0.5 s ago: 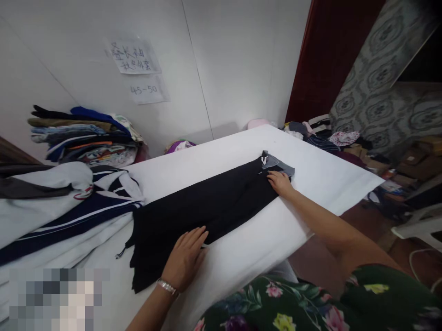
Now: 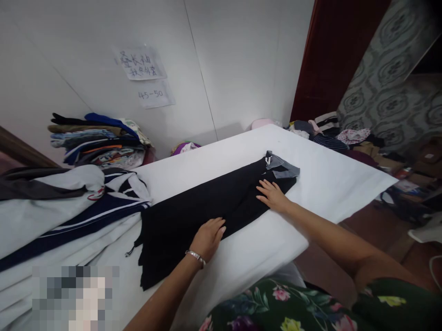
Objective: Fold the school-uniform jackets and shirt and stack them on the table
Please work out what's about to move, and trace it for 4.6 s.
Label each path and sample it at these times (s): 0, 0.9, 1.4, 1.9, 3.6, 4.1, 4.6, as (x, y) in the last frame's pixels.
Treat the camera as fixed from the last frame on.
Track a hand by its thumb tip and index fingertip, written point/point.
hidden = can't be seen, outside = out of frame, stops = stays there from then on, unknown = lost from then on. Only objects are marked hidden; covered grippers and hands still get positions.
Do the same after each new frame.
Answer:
left hand: (222, 227)/(225, 222) (226, 206)/(225, 211) (224, 205)/(222, 208) (219, 205)/(220, 208) (217, 205)/(218, 207) unknown
right hand: (257, 197)/(255, 188) (254, 186)/(254, 188) (253, 182)/(253, 184) (256, 186)/(255, 189) (250, 191)/(250, 193) (245, 186)/(246, 187) (257, 191)/(256, 182)

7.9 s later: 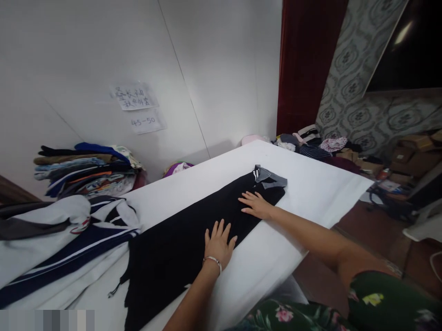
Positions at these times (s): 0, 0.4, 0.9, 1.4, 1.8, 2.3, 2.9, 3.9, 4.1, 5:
black jacket with white stripes and grey collar: (202, 230) (202, 230) (202, 225) (200, 223) (201, 228) (201, 228) (201, 228) (216, 226) (215, 228) (214, 230)
left hand: (234, 236)/(230, 224) (233, 237)/(230, 224) (233, 237)/(230, 225) (234, 237)/(231, 225) (233, 237)/(230, 225) (233, 238)/(231, 225) (239, 239)/(234, 225) (156, 263)/(163, 259) (164, 268)/(168, 267) (146, 259)/(147, 268)
right hand: (242, 210)/(238, 199) (240, 186)/(241, 178) (252, 177)/(252, 171) (260, 170)/(257, 168) (246, 184)/(244, 179) (245, 181)/(246, 177) (236, 214)/(233, 205) (229, 236)/(223, 228) (229, 235)/(224, 228) (227, 229)/(223, 218)

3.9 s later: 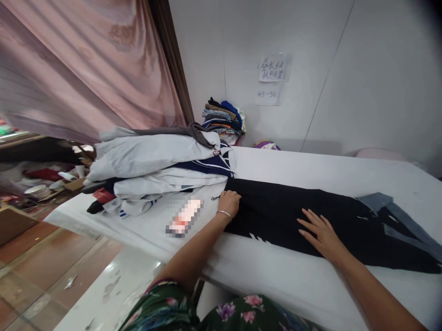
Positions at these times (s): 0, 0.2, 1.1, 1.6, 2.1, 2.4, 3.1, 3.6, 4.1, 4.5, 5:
black jacket with white stripes and grey collar: (307, 216) (307, 216) (296, 216) (291, 215) (278, 217) (288, 214) (363, 230) (361, 219) (351, 220) (347, 220) (339, 221)
left hand: (239, 200)/(242, 201) (242, 207)/(243, 208) (235, 192)/(232, 198) (236, 192)/(234, 189) (224, 192)/(220, 187) (244, 174)/(239, 167) (347, 169)/(340, 170) (348, 211)/(340, 191) (379, 226)/(363, 208) (377, 226)/(365, 210) unknown
right hand: (301, 232)/(295, 221) (301, 231)/(296, 221) (302, 224)/(300, 212) (301, 224)/(300, 211) (274, 221)/(273, 209) (279, 204)/(277, 190) (362, 206)/(336, 192) (387, 198)/(348, 189) (420, 210)/(385, 207) (406, 221)/(409, 213) (383, 219)/(392, 216)

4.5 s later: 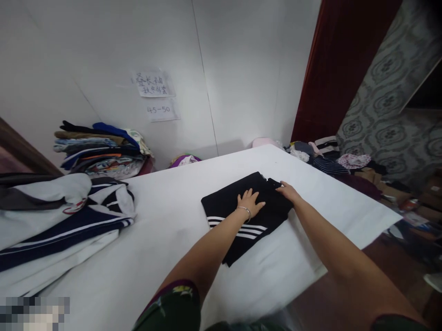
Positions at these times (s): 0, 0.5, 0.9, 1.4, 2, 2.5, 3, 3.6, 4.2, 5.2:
black jacket with white stripes and grey collar: (245, 211) (244, 213) (231, 220) (200, 243) stops
right hand: (276, 189)/(277, 181) (267, 193)/(271, 187) (262, 200)/(265, 192) (233, 214)/(231, 199) (233, 206)/(236, 195) (242, 203)/(244, 197) (268, 242)/(265, 226) (267, 239)/(253, 231) (262, 244)/(263, 226) (257, 264)/(250, 268)

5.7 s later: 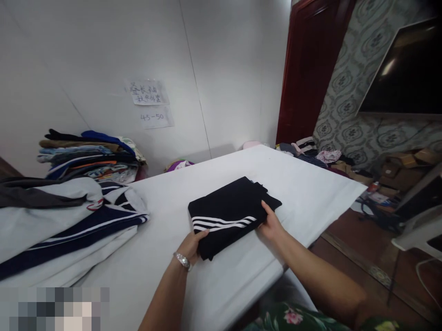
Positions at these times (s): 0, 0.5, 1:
black jacket with white stripes and grey collar: (230, 213) (234, 208) (265, 191)
left hand: (213, 230)/(212, 223) (210, 215)/(216, 217) (243, 192)/(244, 190)
right hand: (259, 201)/(254, 202) (261, 201)/(258, 200) (292, 181)/(291, 178)

